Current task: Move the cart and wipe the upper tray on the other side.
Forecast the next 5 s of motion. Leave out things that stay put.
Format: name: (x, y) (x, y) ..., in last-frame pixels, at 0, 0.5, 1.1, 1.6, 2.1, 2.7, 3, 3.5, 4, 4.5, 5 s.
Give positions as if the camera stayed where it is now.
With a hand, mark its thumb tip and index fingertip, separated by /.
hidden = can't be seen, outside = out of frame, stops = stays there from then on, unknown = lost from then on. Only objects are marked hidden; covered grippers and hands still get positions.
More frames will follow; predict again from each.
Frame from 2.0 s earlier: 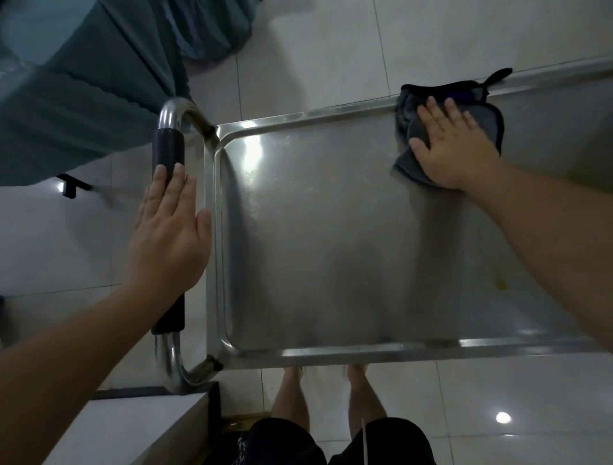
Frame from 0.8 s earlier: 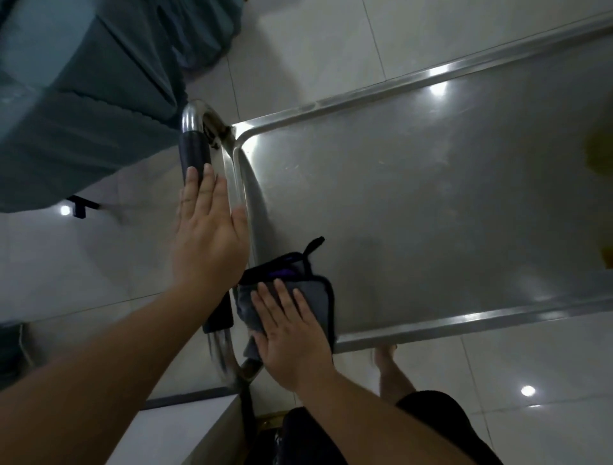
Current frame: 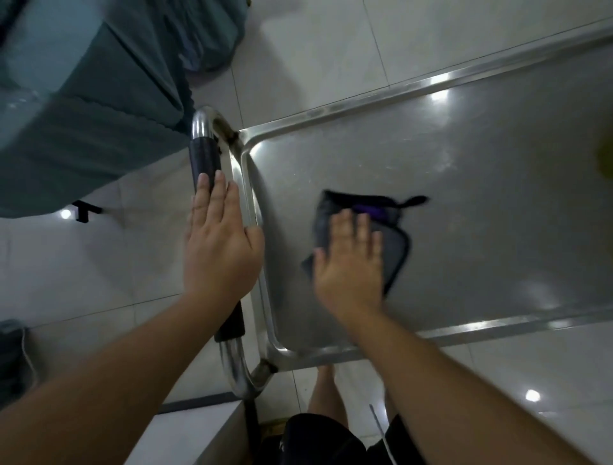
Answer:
dark grey cleaning cloth: (360, 241) (392, 208) (324, 197) (464, 121) (304, 152) (394, 162) (415, 222) (466, 295) (569, 355) outside outside
left hand: (247, 220)/(226, 178) (246, 212)/(224, 175) (254, 210)/(225, 173) (252, 213)/(229, 178) (251, 215)/(228, 180) (248, 211)/(227, 176) (250, 206)/(228, 172) (267, 213)/(245, 168) (399, 296)/(372, 242) (550, 283)/(500, 240) (531, 262)/(487, 234)
right hand: (322, 247)/(344, 216) (362, 227)/(365, 193) (287, 208)/(303, 175) (424, 126)/(444, 97) (267, 160)/(282, 131) (360, 173)/(367, 145) (388, 236)/(384, 209) (447, 296)/(451, 287) (567, 335)/(547, 322) outside outside

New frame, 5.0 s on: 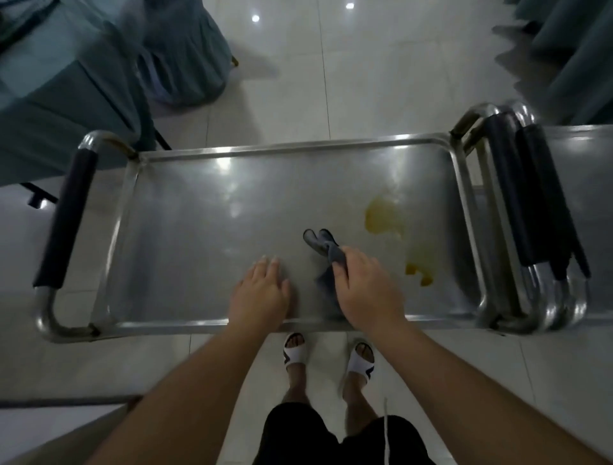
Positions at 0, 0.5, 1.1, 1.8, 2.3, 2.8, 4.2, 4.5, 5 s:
dark grey cleaning cloth: (331, 268) (326, 293) (462, 275) (344, 237) (359, 214) (354, 174) (456, 258) (452, 279) (417, 153)
left hand: (288, 276)/(275, 254) (271, 271)/(262, 246) stops
right hand: (338, 261)/(339, 257) (296, 306)/(295, 281) (436, 271)/(446, 248) (320, 243)/(323, 217) (334, 207)/(357, 191) (332, 180)/(332, 158) (431, 260)/(446, 235) (423, 283)/(435, 256) (389, 150)/(404, 130)

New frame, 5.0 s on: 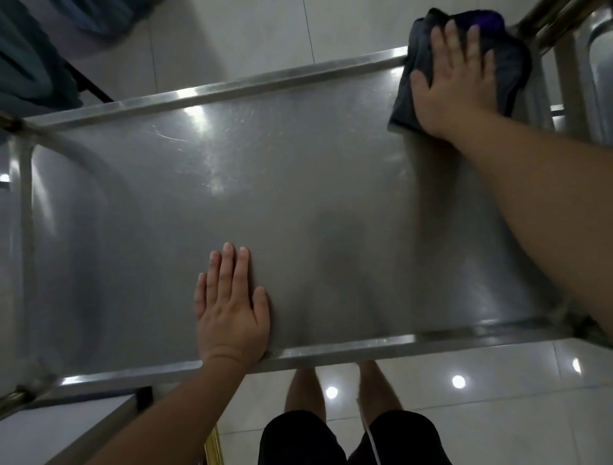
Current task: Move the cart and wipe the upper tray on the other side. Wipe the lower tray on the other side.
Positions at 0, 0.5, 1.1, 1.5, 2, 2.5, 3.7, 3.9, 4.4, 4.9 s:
dark grey cleaning cloth: (462, 72) (453, 289) (378, 121) (355, 294) (298, 117) (334, 329) outside outside outside (244, 396)
left hand: (255, 288)/(235, 251) (256, 289)/(236, 252) (257, 288)/(237, 251) (258, 290)/(237, 252) (260, 290)/(240, 252) (257, 288)/(239, 251) outside outside outside (170, 431)/(169, 405)
right hand: (417, 72)/(440, 33) (409, 296)/(425, 253) (335, 129)/(355, 89) (313, 310)/(324, 263) (256, 128)/(271, 92) (293, 358)/(299, 314) outside outside outside (218, 373)/(238, 372)

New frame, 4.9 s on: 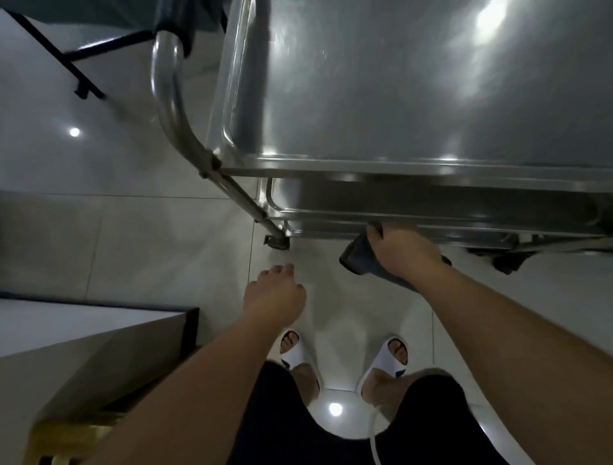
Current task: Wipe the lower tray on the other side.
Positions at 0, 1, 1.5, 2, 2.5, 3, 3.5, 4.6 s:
dark grey cleaning cloth: (388, 259) (331, 183) (292, 210) (294, 185) (365, 173) (308, 170) (427, 181) (439, 194)
left hand: (297, 282)/(289, 266) (288, 209)/(284, 190) (250, 187)/(241, 188) (246, 178)/(244, 188) (246, 179)/(243, 190) (246, 180)/(247, 188) (245, 180)/(244, 185) (251, 191)/(249, 193)
right hand: (370, 224)/(380, 238) (327, 147)/(334, 164) (264, 210)/(270, 205) (275, 179)/(277, 158) (344, 162)/(365, 149) (286, 162)/(291, 142) (400, 164)/(418, 150) (410, 184)/(422, 163)

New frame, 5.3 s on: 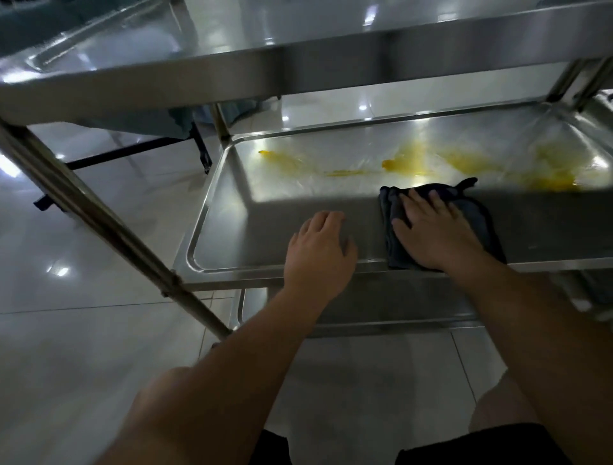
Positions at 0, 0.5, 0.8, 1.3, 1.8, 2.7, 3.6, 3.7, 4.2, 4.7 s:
dark grey cleaning cloth: (439, 226) (448, 228) (586, 220) (524, 204) (525, 201) (559, 223) (490, 253) (558, 250) (570, 250) (458, 259)
left hand: (350, 234)/(343, 214) (377, 223)/(359, 200) (380, 223)/(360, 200) (384, 219)/(362, 199) (380, 217)/(362, 198) (379, 216)/(363, 200) (376, 216)/(361, 199) (376, 216)/(362, 199) (376, 220)/(362, 199) (378, 225)/(362, 203)
right hand: (396, 216)/(404, 192) (408, 220)/(408, 194) (542, 212)/(539, 185) (473, 190)/(480, 180) (482, 188)/(480, 167) (519, 210)/(513, 187) (457, 240)/(461, 226) (524, 224)/(529, 219) (546, 228)/(552, 232) (430, 237)/(438, 248)

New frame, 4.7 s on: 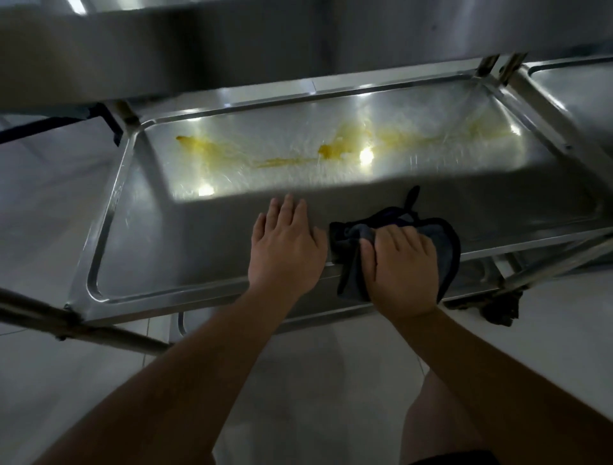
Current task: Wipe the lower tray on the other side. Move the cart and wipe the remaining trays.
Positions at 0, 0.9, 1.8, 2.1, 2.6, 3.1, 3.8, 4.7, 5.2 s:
dark grey cleaning cloth: (397, 256) outside hidden hidden hidden outside outside outside outside
left hand: (315, 225)/(298, 198) outside unknown
right hand: (368, 236)/(378, 244) outside/(302, 439) unknown

